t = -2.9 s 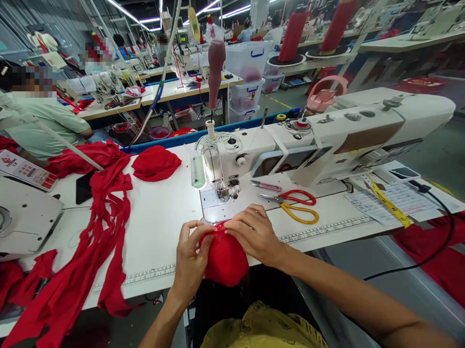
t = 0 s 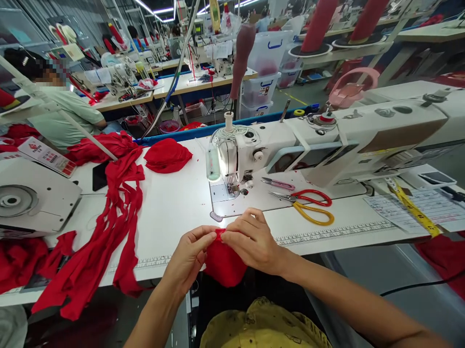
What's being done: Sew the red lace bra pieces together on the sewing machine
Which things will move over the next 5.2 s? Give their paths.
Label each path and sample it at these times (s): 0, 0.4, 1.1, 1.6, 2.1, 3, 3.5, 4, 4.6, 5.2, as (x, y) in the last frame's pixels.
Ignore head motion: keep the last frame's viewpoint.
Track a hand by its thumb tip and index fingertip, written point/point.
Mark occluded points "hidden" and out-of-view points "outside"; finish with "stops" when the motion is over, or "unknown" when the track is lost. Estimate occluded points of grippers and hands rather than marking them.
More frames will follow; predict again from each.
red fabric bra cup piece: (225, 261) (227, 262) (229, 266) (228, 267) (228, 268) (209, 263) (210, 263) (211, 258) (175, 174) (179, 171)
left hand: (221, 233)/(221, 230) (222, 233)/(223, 235) (223, 240)/(220, 240) (221, 237)/(220, 238) (219, 238)/(219, 239) (196, 243)/(193, 246) (196, 241)/(194, 245) (195, 231)/(193, 236) (141, 157)/(137, 157) (113, 166)/(112, 166)
right hand: (228, 235)/(222, 239) (227, 232)/(228, 239) (224, 231)/(225, 239) (231, 243)/(223, 243) (229, 244)/(222, 247) (217, 240)/(218, 243) (224, 238)/(226, 243) (219, 228)/(221, 227) (215, 222)/(217, 225) (214, 223)/(216, 229)

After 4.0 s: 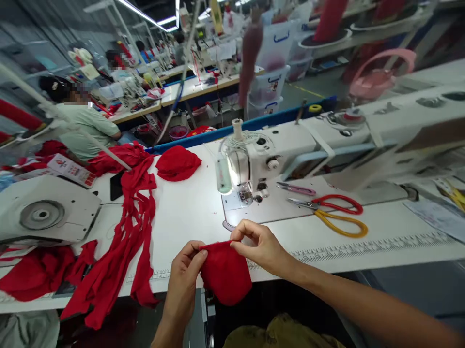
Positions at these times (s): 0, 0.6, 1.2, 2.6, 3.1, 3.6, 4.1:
red fabric bra cup piece: (225, 271) (185, 181) (189, 179) stops
long red fabric bra band: hidden hidden hidden (238, 240) (246, 245) (242, 257) (243, 266)
left hand: (207, 245)/(205, 249) (152, 168)/(148, 167) (126, 178)/(125, 177) (166, 236)/(161, 243) (268, 274)/(259, 248) (263, 284)/(250, 258) (259, 295)/(250, 267)
right hand: (233, 241)/(235, 240) (228, 233)/(230, 236) (227, 235)/(229, 241) (331, 227)/(343, 240) (282, 247)/(269, 244) (262, 261)/(252, 251) (265, 273)/(252, 260)

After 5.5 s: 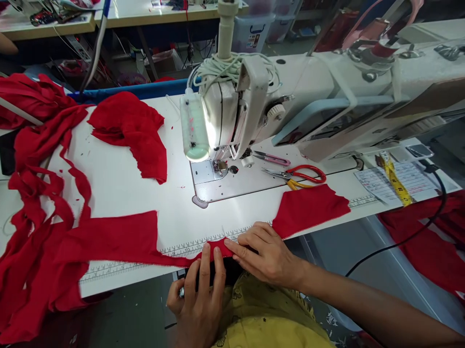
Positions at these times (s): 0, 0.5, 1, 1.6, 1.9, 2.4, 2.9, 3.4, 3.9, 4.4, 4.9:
long red fabric bra band: (214, 248) (215, 248) (209, 254) (224, 258) (227, 262) (200, 249) (199, 249) (206, 242) (193, 236) (189, 242) (187, 250)
scissors with red and yellow handles: (298, 177) (298, 177) (298, 177) (298, 177) (298, 177) (298, 177) (298, 177) (298, 177) (296, 180) (285, 216) (227, 247)
left hand: (224, 277)/(224, 253) (221, 274)/(224, 251) (207, 253)/(199, 232) (215, 238)/(212, 240) (228, 245)/(212, 235) (199, 252)/(200, 241) (199, 244)/(195, 237) (192, 239)/(193, 237) (172, 230)/(171, 226) (171, 236)/(174, 233) (171, 240)/(175, 236)
right hand: (236, 252)/(227, 242) (235, 252)/(227, 243) (226, 239)/(228, 247) (235, 262)/(228, 251) (229, 281)/(212, 243) (201, 244)/(211, 244) (202, 239)/(204, 243) (252, 195)/(248, 199) (306, 187)/(298, 187) (269, 221)/(276, 207) (206, 265)/(233, 247)

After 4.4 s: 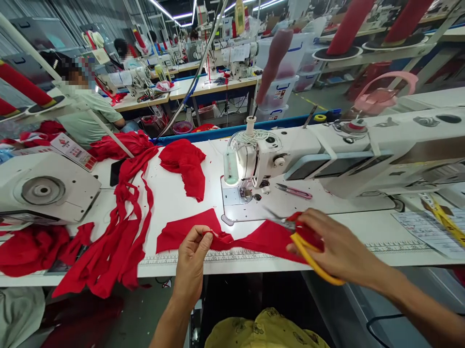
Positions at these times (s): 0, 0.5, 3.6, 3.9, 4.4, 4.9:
long red fabric bra band: (222, 240) (222, 243) hidden (138, 196) stops
scissors with red and yellow handles: (304, 240) (249, 257) (313, 201) stops
red lace bra: hidden hidden outside (348, 324) (304, 174) (270, 263)
left hand: (211, 231)/(211, 233) (212, 234)/(213, 234) outside/(421, 277) (290, 274)/(289, 257) (337, 294)/(342, 304) (155, 270)/(171, 262)
right hand: (285, 238)/(294, 230) (232, 261)/(254, 255) unknown

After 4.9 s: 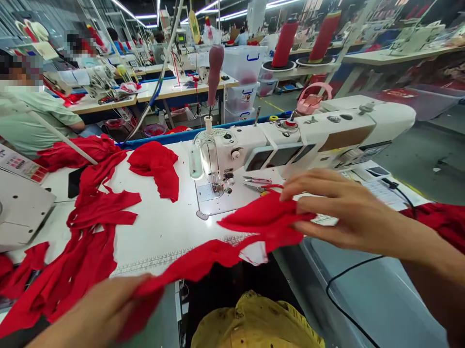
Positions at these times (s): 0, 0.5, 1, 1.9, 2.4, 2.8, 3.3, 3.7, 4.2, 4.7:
red lace bra: (236, 244) (225, 220) stops
left hand: (129, 275)/(147, 266) (164, 258)/(171, 232) (217, 232)/(221, 214) (213, 242)/(217, 209) (212, 240)/(217, 209) (212, 240)/(218, 210) (220, 233)/(221, 218) (218, 241)/(216, 211) stops
right hand: (286, 209)/(291, 211) (278, 225)/(274, 223) (239, 235)/(224, 217) (252, 240)/(225, 213) stops

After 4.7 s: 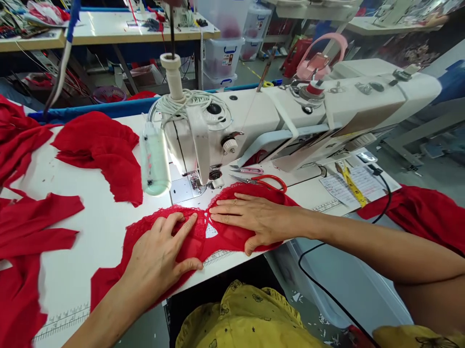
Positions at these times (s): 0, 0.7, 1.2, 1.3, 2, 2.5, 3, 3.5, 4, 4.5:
red lace bra: (207, 226) (208, 227) (202, 231) (201, 232) (200, 234) (206, 234) (207, 227) (207, 227) (206, 228) (208, 233)
left hand: (196, 255)/(193, 216) (203, 255)/(199, 224) (226, 276)/(217, 251) (225, 276)/(218, 251) (222, 273)/(214, 252) (226, 274)/(215, 249) (229, 267)/(220, 242) (232, 265)/(219, 240) (234, 267)/(218, 238) (210, 267)/(214, 243)
right hand: (242, 252)/(210, 219) (235, 246)/(210, 227) (205, 237)/(210, 241) (205, 232)/(209, 237) (203, 238)/(208, 236) (224, 226)/(219, 229) (225, 243)/(221, 224) (219, 229)/(222, 220) (224, 242)/(220, 237) (233, 240)/(222, 234)

